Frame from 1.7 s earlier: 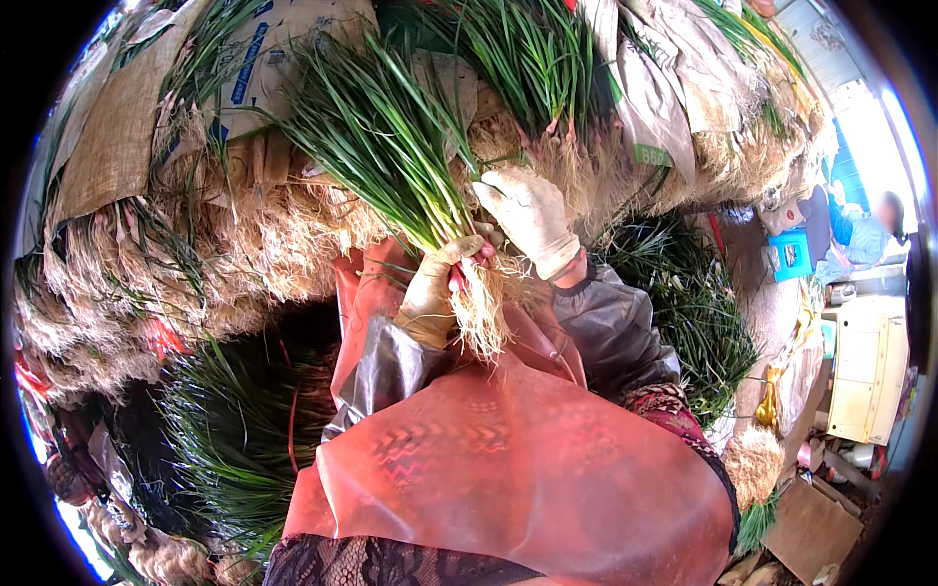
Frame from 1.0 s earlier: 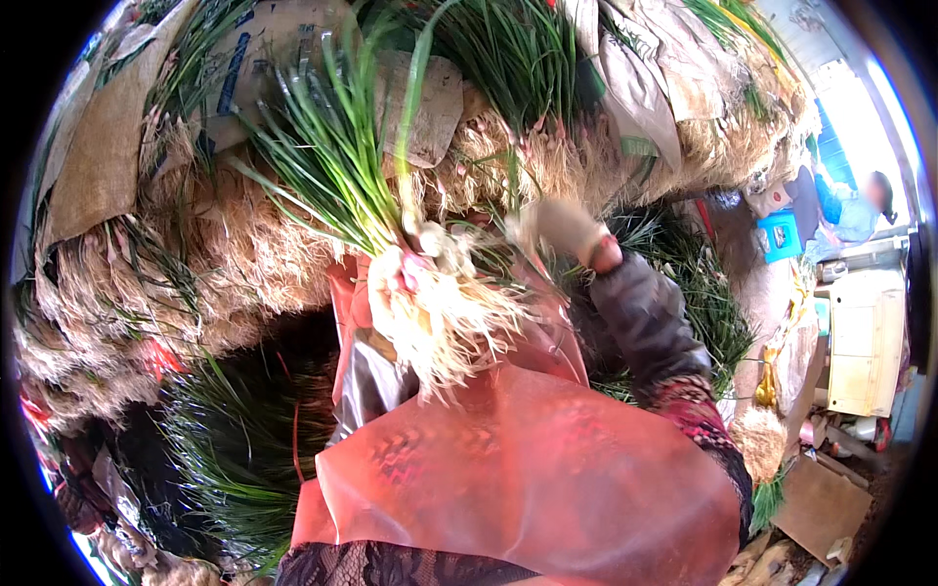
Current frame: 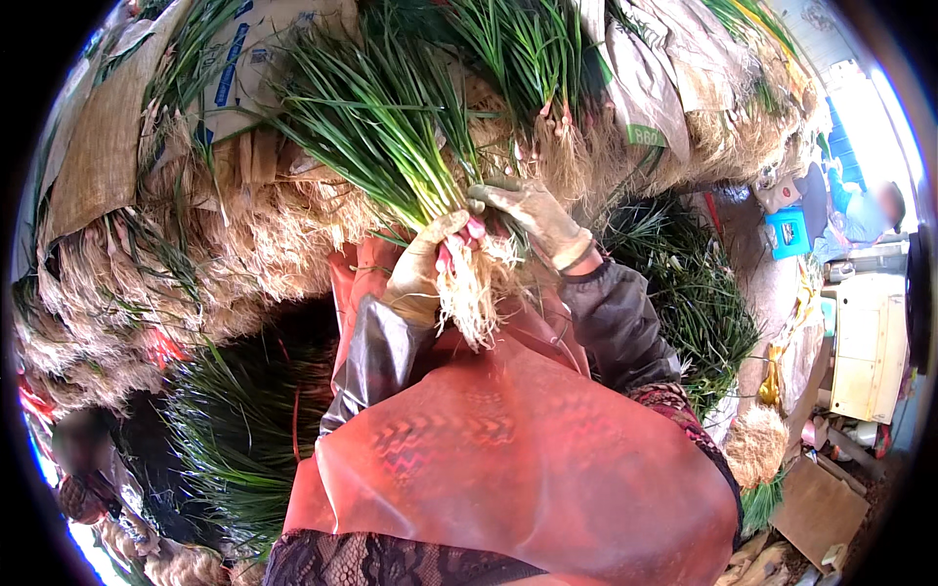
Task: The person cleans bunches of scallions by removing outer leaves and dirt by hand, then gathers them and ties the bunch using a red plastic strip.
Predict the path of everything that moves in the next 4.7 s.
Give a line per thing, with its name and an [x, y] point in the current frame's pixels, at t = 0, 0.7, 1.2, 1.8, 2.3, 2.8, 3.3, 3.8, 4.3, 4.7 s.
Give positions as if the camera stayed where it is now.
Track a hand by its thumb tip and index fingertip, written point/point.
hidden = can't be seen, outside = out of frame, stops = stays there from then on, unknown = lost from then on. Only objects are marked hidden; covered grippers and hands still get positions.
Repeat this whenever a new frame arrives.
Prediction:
large cleaned scallion bunch: [415, 179] [427, 190] [431, 192] [395, 206] [329, 216] [375, 201] [369, 216] [394, 219] [408, 220] [412, 225]
left hand: [456, 211]/[474, 205] [478, 236]/[492, 225] [480, 240]/[490, 234] [414, 247]/[446, 229] [369, 271]/[391, 238] [428, 245]/[450, 242] [410, 263]/[421, 232] [433, 270]/[451, 279] [451, 271]/[461, 245] [459, 272]/[471, 272]
right hand: [486, 200]/[467, 182] [480, 175]/[490, 167] [483, 185]/[489, 172] [474, 150]/[479, 143] [563, 289]/[575, 276] [475, 197]/[463, 180] [515, 183]/[511, 180] [460, 214]/[435, 212] [468, 206]/[452, 218] [465, 216]/[450, 213]

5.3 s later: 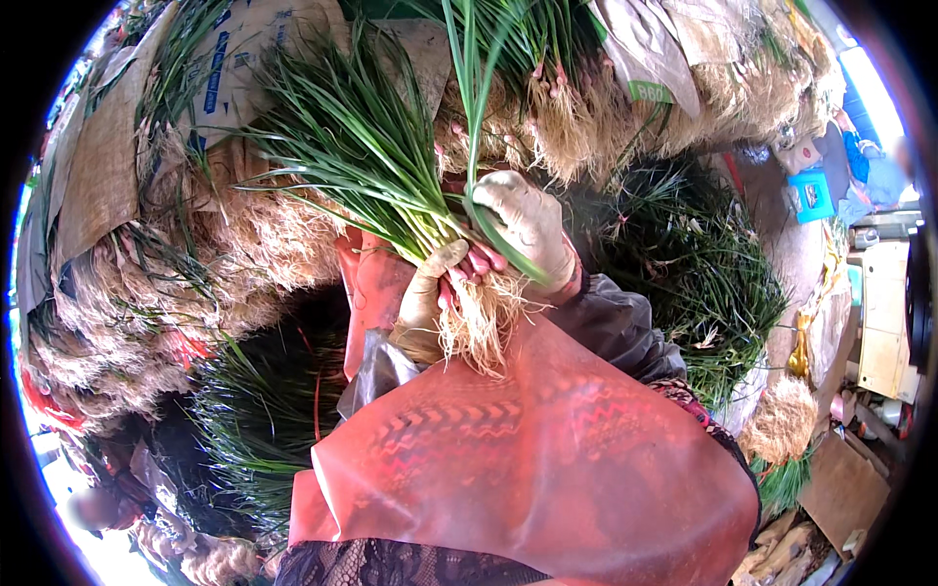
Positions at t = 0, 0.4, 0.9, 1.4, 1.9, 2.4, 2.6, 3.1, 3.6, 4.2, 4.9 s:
large cleaned scallion bunch: [403, 202] [379, 216] [322, 251] [378, 205] [387, 160] [418, 190] [428, 192] [211, 472] [318, 485] hidden hidden
loose bunch of uncleaned scallions: [542, 51] [542, 51] [542, 51] [542, 51] [542, 51] [542, 51] [542, 51] [542, 51] [542, 51] [542, 51] [425, 27]
left hand: [457, 241]/[470, 263] [397, 264]/[430, 260] [357, 320]/[384, 303] [428, 258]/[447, 220] [449, 209]/[463, 196] [468, 259]/[471, 249] [488, 273]/[484, 250] [328, 463]/[307, 430] [346, 490]/[355, 481] [294, 394]/[291, 381] [337, 270]/[344, 255]
right hand: [476, 211]/[478, 195] [473, 185]/[468, 176] [516, 244]/[535, 200] [568, 265]/[590, 219] [438, 228]/[455, 168] [464, 173]/[423, 182] [446, 195]/[418, 184] [256, 480]/[220, 458] [356, 372]/[332, 371] [427, 225]/[410, 194] [475, 88]/[474, 37]

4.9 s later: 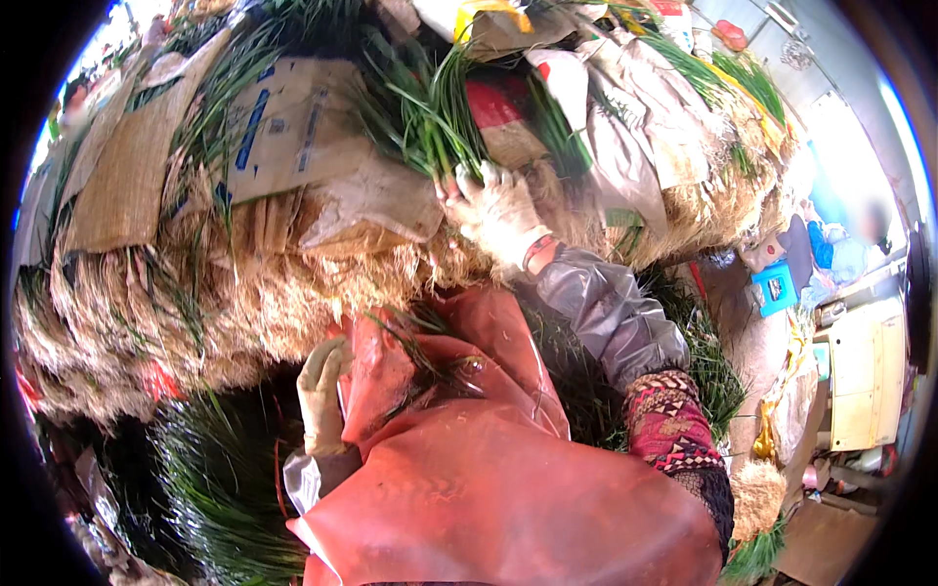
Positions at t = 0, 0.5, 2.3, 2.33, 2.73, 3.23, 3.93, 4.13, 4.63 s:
loose bunch of uncleaned scallions: [440, 146] [435, 152] [439, 173] stops
small scallion bunch: hidden hidden [379, 263] [376, 258] [407, 272] [406, 279] [290, 114] [299, 142] [396, 255]
left hand: [335, 355]/[341, 342] [387, 332]/[394, 318] [413, 314]/[443, 343] [407, 311]/[440, 332] [425, 319]/[452, 321] [422, 320]/[440, 337] [300, 121]/[329, 103] [340, 133]/[361, 139] [420, 280]/[436, 285]
right hand: [472, 208]/[478, 161] [431, 180]/[447, 182] [520, 166]/[523, 177] [525, 164]/[524, 176] [427, 286]/[409, 291] [431, 278]/[439, 276] [518, 220]/[531, 204] [510, 199]/[531, 192] [475, 266]/[476, 259]

